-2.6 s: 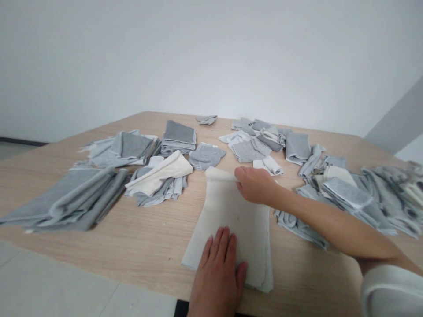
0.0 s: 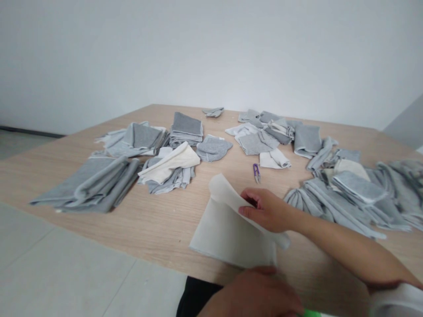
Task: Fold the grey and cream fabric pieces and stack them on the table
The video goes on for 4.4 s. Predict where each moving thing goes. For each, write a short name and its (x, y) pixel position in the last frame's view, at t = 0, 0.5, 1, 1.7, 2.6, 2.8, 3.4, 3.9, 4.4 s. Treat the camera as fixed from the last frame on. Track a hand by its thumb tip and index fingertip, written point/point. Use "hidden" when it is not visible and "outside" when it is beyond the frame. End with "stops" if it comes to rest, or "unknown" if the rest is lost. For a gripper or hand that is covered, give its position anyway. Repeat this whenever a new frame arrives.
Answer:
cream fabric piece: (235, 229) (231, 222) (235, 229) (239, 223) (239, 224) (236, 227) (238, 229) (209, 207) (248, 211)
right hand: (241, 211)/(243, 210) (241, 209)/(243, 209) (242, 212)/(243, 211) (236, 273)/(229, 243) (239, 269)/(230, 240) (240, 258)/(232, 246) (249, 262)/(237, 252) (257, 252)/(261, 216) (253, 234)/(250, 211)

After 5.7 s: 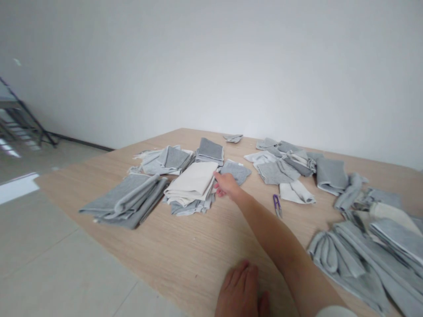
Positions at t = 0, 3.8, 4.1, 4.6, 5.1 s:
grey fabric piece with pale reverse side: (297, 193) (232, 258) (254, 264) (261, 266) (248, 266)
left hand: (258, 295)/(259, 270) (282, 299)/(265, 247) (239, 267)/(233, 241) (208, 242)/(205, 237) (216, 243)/(215, 234)
right hand: (214, 174)/(213, 183) (258, 309)/(242, 265) (274, 242)/(275, 256) (295, 226)/(290, 228) (280, 212)/(282, 217)

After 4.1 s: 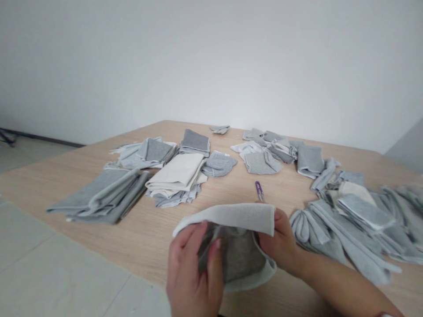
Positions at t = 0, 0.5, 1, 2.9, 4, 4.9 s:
grey fabric piece with pale reverse side: (231, 242) (238, 244) (228, 246) (221, 234) (235, 224) (225, 225)
left hand: (214, 245)/(208, 223) (187, 227)/(184, 224) (192, 227)/(193, 220) (197, 234)/(194, 218) (184, 227)/(172, 213) (151, 233)/(157, 223)
right hand: (245, 220)/(246, 231) (263, 203)/(259, 206) (254, 194)/(255, 198) (242, 226)/(228, 228) (268, 213)/(247, 206) (270, 207)/(251, 205)

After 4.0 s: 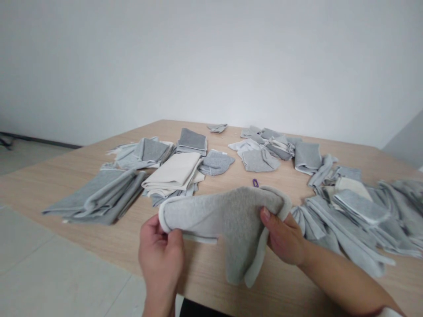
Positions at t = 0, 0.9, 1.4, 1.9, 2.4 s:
grey fabric piece with pale reverse side: (228, 222) (217, 223) (210, 218) (210, 224) (208, 228)
left hand: (178, 226)/(166, 213) (144, 234)/(150, 223) (136, 234)/(158, 206) (148, 236)/(148, 226) (153, 230)/(140, 219)
right hand: (259, 210)/(239, 203) (262, 205)/(243, 203) (256, 190)/(252, 176) (260, 196)/(255, 196) (259, 207)/(251, 183)

